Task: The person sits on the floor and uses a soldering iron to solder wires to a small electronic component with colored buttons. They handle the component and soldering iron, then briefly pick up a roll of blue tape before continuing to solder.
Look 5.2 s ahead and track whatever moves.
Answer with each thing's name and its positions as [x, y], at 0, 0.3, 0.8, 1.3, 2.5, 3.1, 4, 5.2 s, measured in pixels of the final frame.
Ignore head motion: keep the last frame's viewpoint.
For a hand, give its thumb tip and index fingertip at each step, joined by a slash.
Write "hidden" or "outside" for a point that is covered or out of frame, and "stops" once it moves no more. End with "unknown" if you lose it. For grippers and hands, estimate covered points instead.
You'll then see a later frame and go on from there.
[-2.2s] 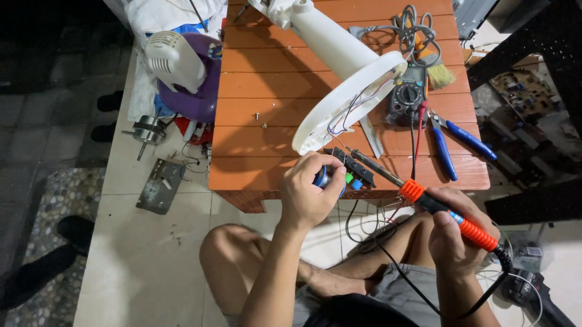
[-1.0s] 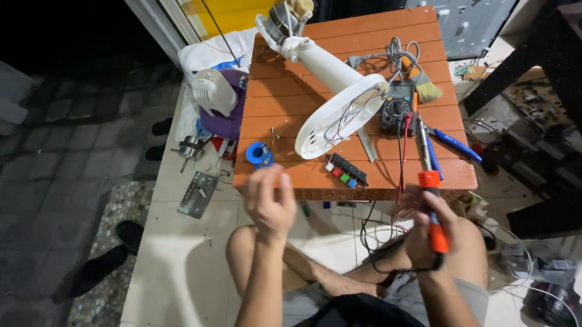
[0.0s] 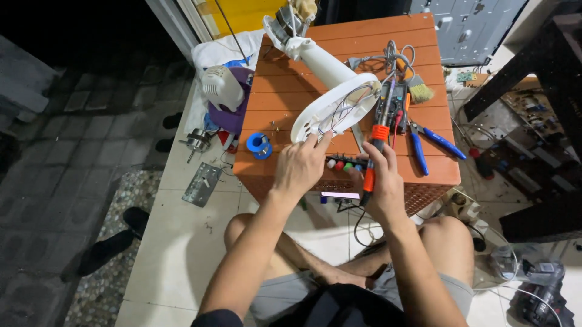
orange-handled soldering iron: [378, 139] [379, 139] [394, 146] [377, 141] [380, 147] [406, 179] [382, 181] [388, 201]
black switch block with colored buttons: [346, 163] [349, 162] [356, 159] [350, 155] [350, 163] [349, 165] [343, 174] [330, 167]
left hand: [319, 147]/[331, 134] [326, 143]/[333, 140] [332, 147]/[334, 139] [331, 151]/[331, 141] [327, 146]/[329, 141] [327, 146]/[330, 142] [325, 158]/[320, 148] [329, 166]/[326, 156]
right hand: [349, 169]/[362, 145] [353, 166]/[365, 143] [357, 169]/[386, 149] [349, 162]/[362, 140] [352, 173]/[370, 148] [411, 181]/[409, 172] [370, 196]/[383, 176] [394, 222]/[395, 202]

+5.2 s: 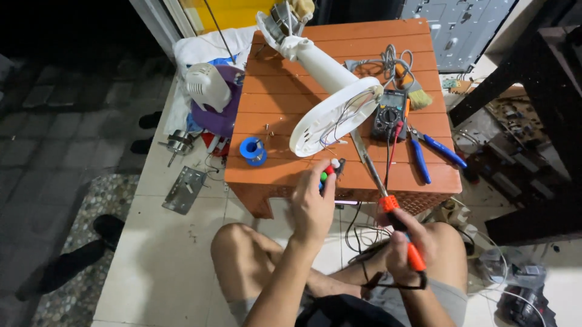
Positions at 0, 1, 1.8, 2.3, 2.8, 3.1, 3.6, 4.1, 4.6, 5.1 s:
orange-handled soldering iron: [393, 211] [408, 161] [402, 164] [401, 164] [400, 165] [401, 164] [401, 165] [401, 166] [405, 169] [381, 227]
black switch block with colored buttons: [329, 174] [317, 168] [316, 165] [317, 165] [316, 165] [316, 165] [316, 165] [316, 165] [316, 165] [320, 169]
left hand: [331, 174]/[328, 163] [312, 170]/[318, 158] [311, 166]/[317, 155] [312, 167]/[318, 155] [313, 166]/[317, 156] [314, 166]/[318, 156] [313, 166]/[318, 155] [314, 167]/[317, 156] [316, 167]/[316, 155] [322, 168]/[324, 159]
right hand: [400, 233]/[399, 211] [419, 153]/[408, 156] [410, 154]/[404, 159] [408, 155]/[401, 159] [407, 158]/[401, 161] [408, 157]/[402, 161] [409, 158]/[402, 160] [409, 160]/[403, 162] [415, 163]/[407, 162] [384, 234]/[384, 220]

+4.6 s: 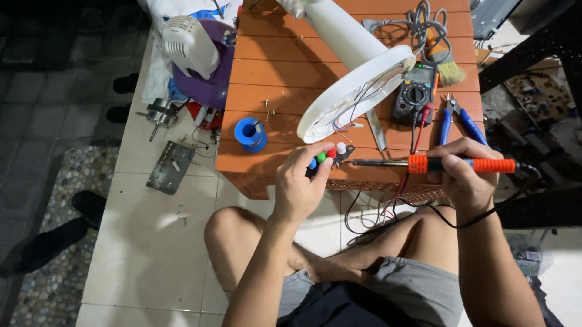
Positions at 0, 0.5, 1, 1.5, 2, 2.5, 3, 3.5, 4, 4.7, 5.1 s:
orange-handled soldering iron: [432, 164] [403, 233] [394, 232] [392, 233] [383, 235] [380, 235] stops
left hand: [328, 159]/[329, 146] [336, 161]/[340, 152] stops
right hand: [446, 159]/[434, 155] [406, 242]/[406, 224] [395, 242]/[397, 224] [394, 243]/[395, 226] [380, 241]/[383, 229] [375, 240]/[376, 229] [369, 239]/[369, 230] stops

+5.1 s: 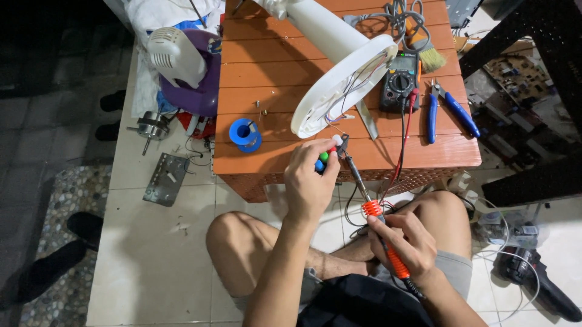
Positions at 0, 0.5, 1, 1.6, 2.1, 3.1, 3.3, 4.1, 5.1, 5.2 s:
orange-handled soldering iron: [377, 220] [377, 221] [377, 221] [377, 221] [376, 220] [376, 221] [376, 221] [375, 221] [389, 221] [395, 219]
right hand: [374, 226]/[371, 216] [373, 226]/[371, 216] [373, 226]/[371, 217] [373, 227]/[370, 218] [371, 224]/[367, 217] [371, 225]/[368, 217] [371, 225]/[369, 217] [370, 226]/[368, 217] [384, 226]/[381, 216] [389, 225]/[390, 214]

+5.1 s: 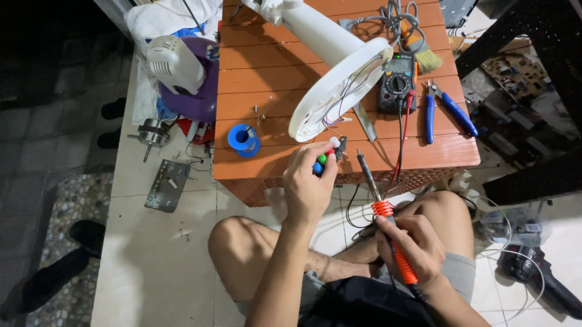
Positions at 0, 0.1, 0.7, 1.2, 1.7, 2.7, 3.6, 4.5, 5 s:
orange-handled soldering iron: [388, 223] [394, 221] [558, 107] [501, 104] [473, 107] [498, 113] [439, 126] [386, 116] [423, 107]
black switch block with colored buttons: [329, 155] [329, 156] [332, 147] [330, 148] [339, 148] [342, 145] [342, 145] [344, 146] [368, 128]
left hand: [330, 153]/[332, 146] [329, 154]/[331, 146] [332, 152]/[336, 138] [322, 164]/[320, 148] [325, 160]/[322, 147] [328, 127]/[328, 125] [334, 132]/[338, 127] [331, 127]/[331, 121] [358, 140]/[358, 136]
right hand: [383, 228]/[380, 218] [388, 227]/[389, 216] [565, 117]/[567, 90] [502, 115]/[510, 94] [473, 118]/[478, 98] [489, 136]/[484, 109] [393, 141]/[424, 121] [358, 142]/[375, 113] [385, 127]/[418, 98]

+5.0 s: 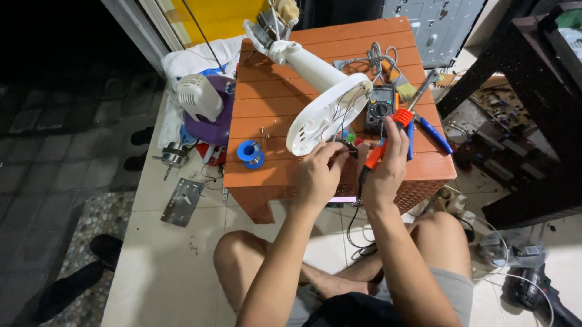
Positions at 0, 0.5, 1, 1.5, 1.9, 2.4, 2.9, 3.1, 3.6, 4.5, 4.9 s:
orange-handled soldering iron: [396, 125] [392, 133] [398, 134] [411, 142] [417, 208] [393, 209] [389, 209] [400, 169] [384, 129] [414, 222] [389, 212]
right hand: [368, 143]/[390, 117] [372, 150]/[382, 131] [375, 148]/[388, 129] [380, 159]/[403, 139] [419, 232]/[417, 207] [395, 216]/[393, 203] [389, 223]/[391, 207] [377, 181]/[384, 164] [371, 142]/[372, 125] [414, 239]/[412, 219] [388, 223]/[384, 207]

